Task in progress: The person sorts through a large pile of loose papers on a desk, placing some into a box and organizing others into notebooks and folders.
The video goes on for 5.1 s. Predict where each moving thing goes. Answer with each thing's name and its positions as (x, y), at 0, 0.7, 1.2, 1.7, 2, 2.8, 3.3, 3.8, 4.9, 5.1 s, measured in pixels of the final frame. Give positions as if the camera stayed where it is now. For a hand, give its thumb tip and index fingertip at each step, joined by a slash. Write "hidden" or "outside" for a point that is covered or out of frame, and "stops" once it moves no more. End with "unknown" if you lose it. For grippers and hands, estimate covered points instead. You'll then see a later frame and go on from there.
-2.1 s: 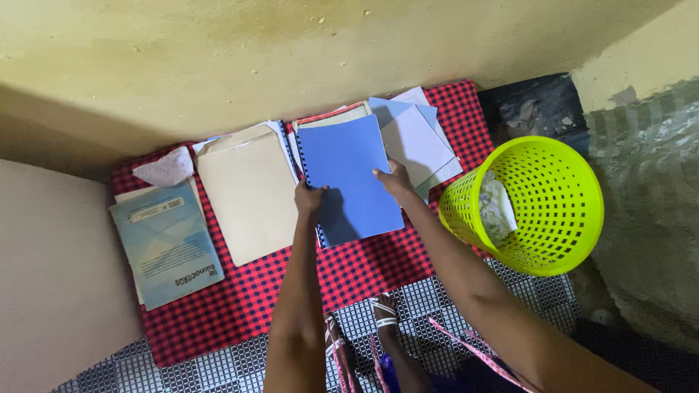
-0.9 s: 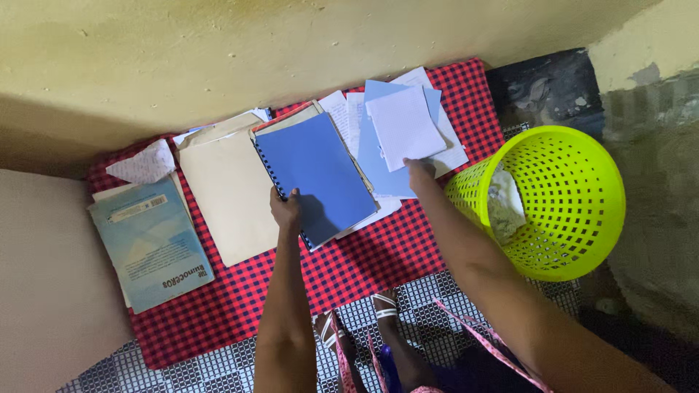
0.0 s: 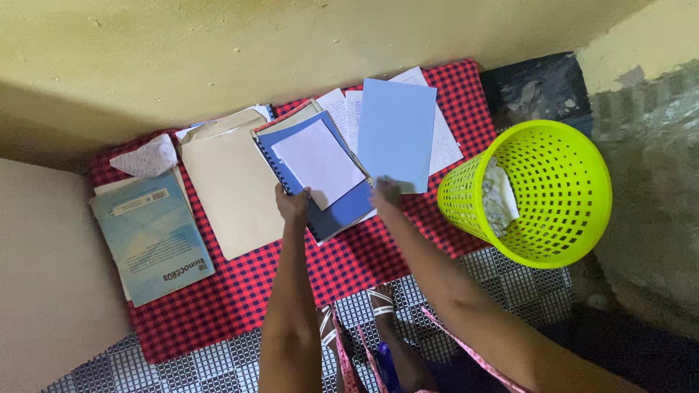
blue spiral notebook with folders: (328, 202) (324, 215) (327, 214) (314, 230) (328, 227) (326, 251) (350, 240) (365, 210) (372, 213) (369, 215)
small white paper: (318, 164) (311, 176) (311, 174) (297, 184) (303, 191) hidden hidden hidden hidden hidden
light blue sheets: (395, 134) (388, 149) (385, 152) (377, 137) (329, 138) (292, 206) (316, 188) (328, 156) (337, 152) (339, 154)
handwritten lined pages: (337, 114) (337, 114) (337, 114) (337, 114) (337, 114) (337, 114) (305, 112) hidden hidden hidden
left hand: (308, 189)/(293, 183) (301, 196)/(291, 193) (307, 196)/(292, 188) (295, 205)/(282, 199) (304, 206)/(295, 204) (300, 206)/(289, 208) (309, 203)/(303, 195) (324, 180)/(311, 182) (335, 180)/(328, 191) (337, 180)/(327, 190)
right hand: (373, 175)/(375, 182) (397, 170)/(404, 172) (392, 163)/(396, 164) (405, 134)/(417, 136) (371, 147)/(365, 141) (342, 192)/(351, 194) (361, 150)/(344, 168) (358, 159)/(364, 151) (361, 147)/(381, 160) (371, 138)/(375, 151)

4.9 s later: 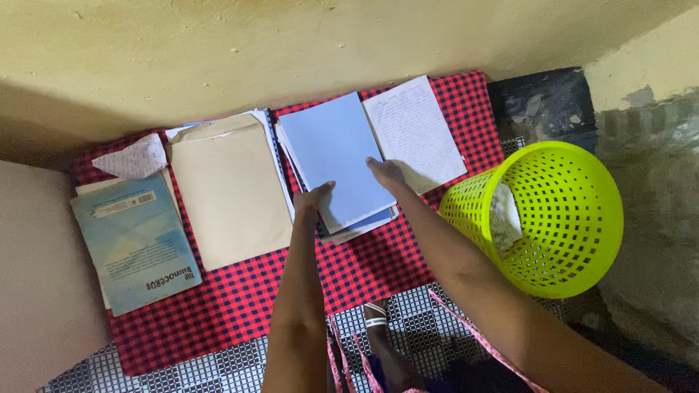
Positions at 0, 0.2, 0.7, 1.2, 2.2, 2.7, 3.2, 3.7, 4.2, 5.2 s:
blue spiral notebook with folders: (369, 221) (366, 223) (358, 226) (350, 229) hidden hidden hidden hidden hidden hidden
light blue sheets: (336, 162) (338, 163) (327, 142) (325, 168) (341, 151) (337, 157) (327, 158) (328, 156) (328, 156) hidden
handwritten white sheet: (415, 134) (415, 134) (415, 134) (415, 134) (415, 134) (415, 134) (415, 134) (407, 134) (406, 138) (320, 169)
left hand: (332, 185)/(325, 196) (334, 186)/(324, 196) (326, 181)/(320, 173) (309, 191)/(305, 189) (329, 190)/(326, 177) (322, 191)/(316, 179) (318, 189)/(287, 181) (322, 200)/(288, 187) (337, 175)/(316, 172) (318, 196)/(289, 188)
right hand: (360, 153)/(380, 166) (371, 144)/(374, 157) (382, 126)/(358, 134) (345, 168)/(350, 168) (369, 164)/(376, 149) (361, 168)/(371, 157) (359, 164)/(377, 144) (410, 169)/(422, 180) (396, 156)/(395, 154) (340, 213)/(337, 214)

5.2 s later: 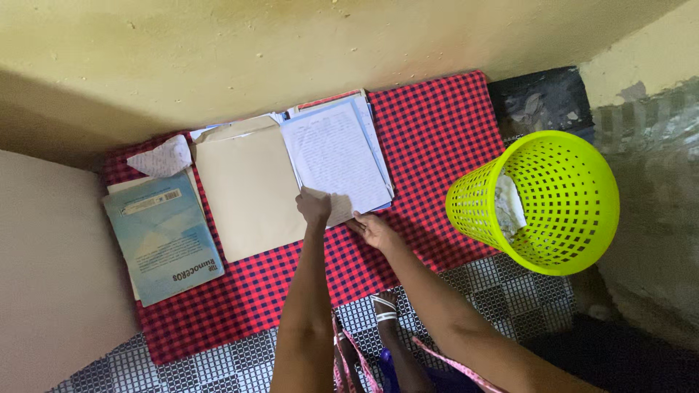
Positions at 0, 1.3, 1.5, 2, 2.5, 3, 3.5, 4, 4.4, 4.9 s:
handwritten white sheet: (334, 164) (346, 154) (345, 154) (367, 161) (403, 167) (369, 169) (350, 169) (354, 173) (357, 171) (350, 166)
left hand: (329, 192)/(302, 184) (325, 165)/(309, 170) (325, 164)/(309, 167) (351, 172)/(343, 166) (392, 185)/(384, 168) (344, 186)/(351, 178) (330, 184)/(319, 179) (335, 183)/(316, 183) (337, 172)/(326, 174) (330, 172)/(311, 165)
right hand: (352, 208)/(348, 209) (369, 154)/(393, 146) (369, 155)/(388, 154) (385, 152)/(392, 158) (422, 143)/(425, 155) (412, 116)/(392, 126) (362, 150)/(368, 148) (364, 151)/(368, 152) (374, 144)/(377, 142) (364, 137)/(366, 130)

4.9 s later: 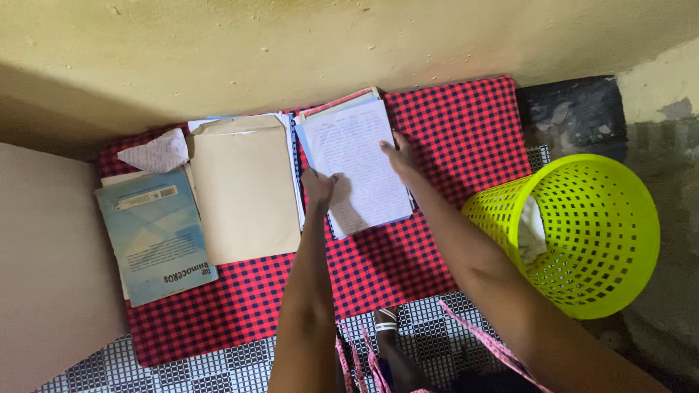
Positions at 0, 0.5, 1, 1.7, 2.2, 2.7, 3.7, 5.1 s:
handwritten white sheet: (359, 168) (354, 162) (350, 149) (322, 144) stops
left hand: (338, 172)/(319, 164) (350, 207)/(322, 208) (337, 195)/(337, 200) outside/(10, 139) outside outside outside outside
right hand: (376, 139)/(380, 132) (396, 200)/(413, 211) (386, 182)/(384, 193) (112, 81)/(120, 100) outside outside outside outside

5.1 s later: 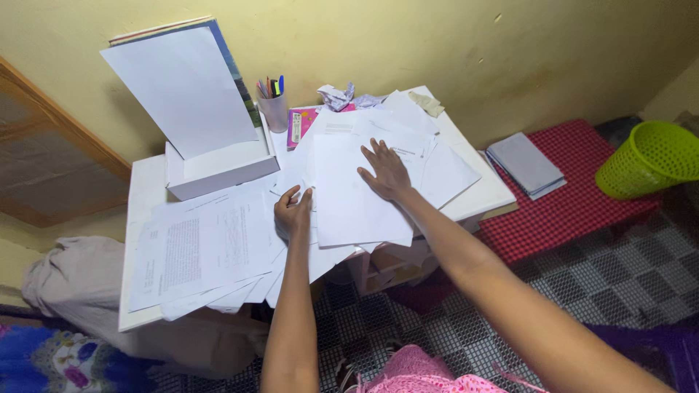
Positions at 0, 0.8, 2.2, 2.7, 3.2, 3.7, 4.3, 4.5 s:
blank white sheet: (355, 191) (341, 198) (319, 195) (328, 194) (337, 177) (336, 169) (296, 181) (296, 181)
left hand: (311, 192)/(299, 190) (315, 196)/(313, 200) (361, 186)/(349, 174) (363, 184)/(351, 174) (394, 178)/(359, 153) (309, 177)/(295, 168) (220, 235)/(177, 241) (214, 239)/(158, 247)
right hand: (358, 170)/(363, 146) (324, 186)/(333, 164) (373, 162)/(377, 159) (382, 153)/(381, 157) (379, 138)/(382, 134) (364, 133)/(366, 122) (259, 205)/(271, 177) (258, 209)/(278, 182)

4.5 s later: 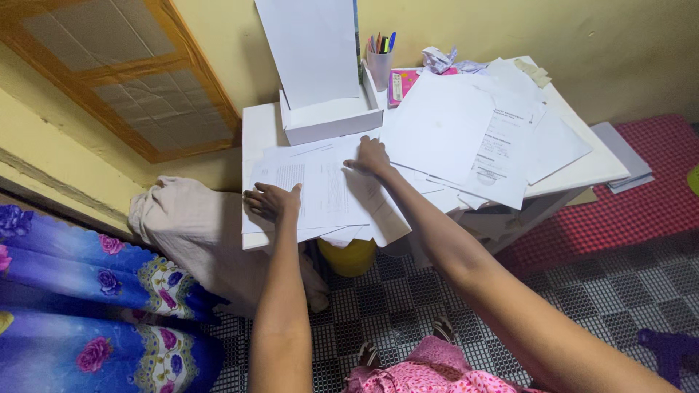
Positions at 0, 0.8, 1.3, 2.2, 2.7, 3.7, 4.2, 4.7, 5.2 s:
bunch of printed papers: (309, 188) (301, 188) (295, 189) (290, 192) (348, 97) (458, 108) (452, 113) (448, 107) (434, 109)
left hand: (299, 187)/(251, 186) (299, 192)/(266, 189) (315, 187)/(278, 175) (319, 169)/(294, 165) (303, 129)/(278, 137) (432, 133)/(421, 124) (423, 135)/(412, 132) (439, 130)/(421, 129) (363, 160)/(333, 160)
right hand: (344, 166)/(365, 144) (338, 172)/(364, 159) (325, 164)/(353, 156) (318, 158)/(334, 152) (382, 91)/(382, 82) (496, 113)/(503, 110) (503, 114)/(502, 111) (527, 92)/(516, 95) (469, 103)/(471, 95)

